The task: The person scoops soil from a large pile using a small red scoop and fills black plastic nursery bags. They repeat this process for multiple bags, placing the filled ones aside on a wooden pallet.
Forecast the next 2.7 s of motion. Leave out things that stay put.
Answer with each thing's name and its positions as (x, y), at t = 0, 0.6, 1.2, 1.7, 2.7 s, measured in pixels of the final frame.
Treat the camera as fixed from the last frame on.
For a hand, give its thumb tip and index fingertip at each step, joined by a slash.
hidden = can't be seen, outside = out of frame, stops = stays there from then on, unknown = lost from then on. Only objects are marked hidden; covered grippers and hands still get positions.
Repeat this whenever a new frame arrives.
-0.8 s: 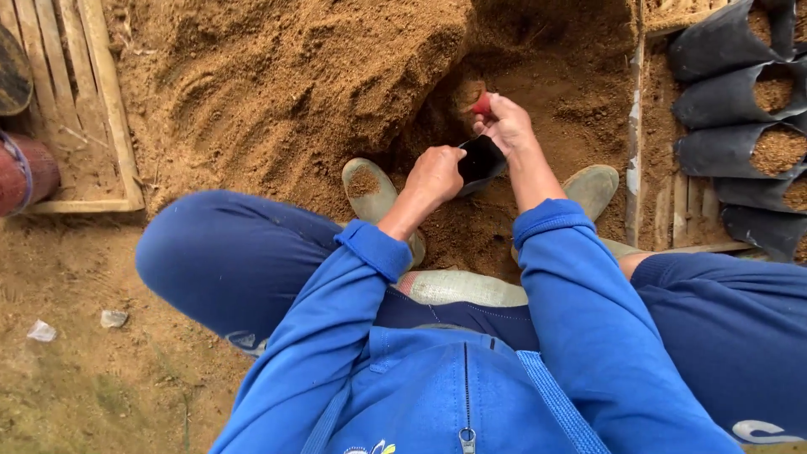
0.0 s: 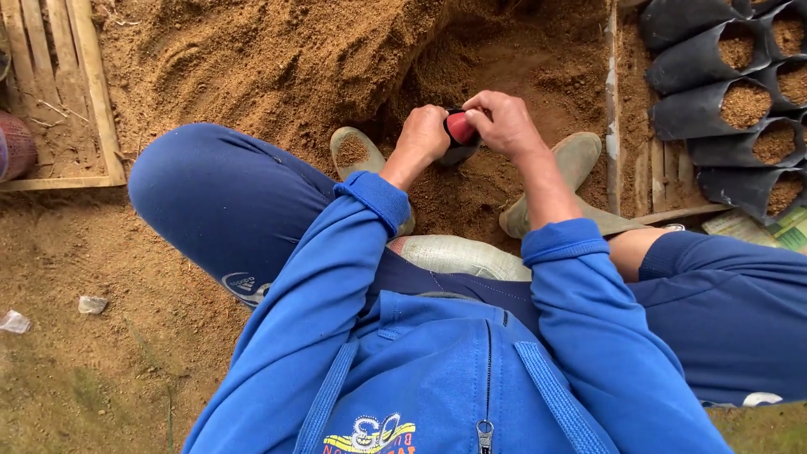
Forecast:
small red scoop: (459, 126) (488, 88) (443, 99) (461, 79) (467, 125)
left hand: (449, 138)/(449, 132) (427, 140)/(446, 120) (433, 141)/(449, 124) (434, 142)/(451, 124) (440, 142)/(447, 135)
right hand: (472, 111)/(465, 110) (499, 86)/(501, 79) (454, 92)/(454, 92) (471, 79)/(465, 75) (480, 121)/(473, 108)

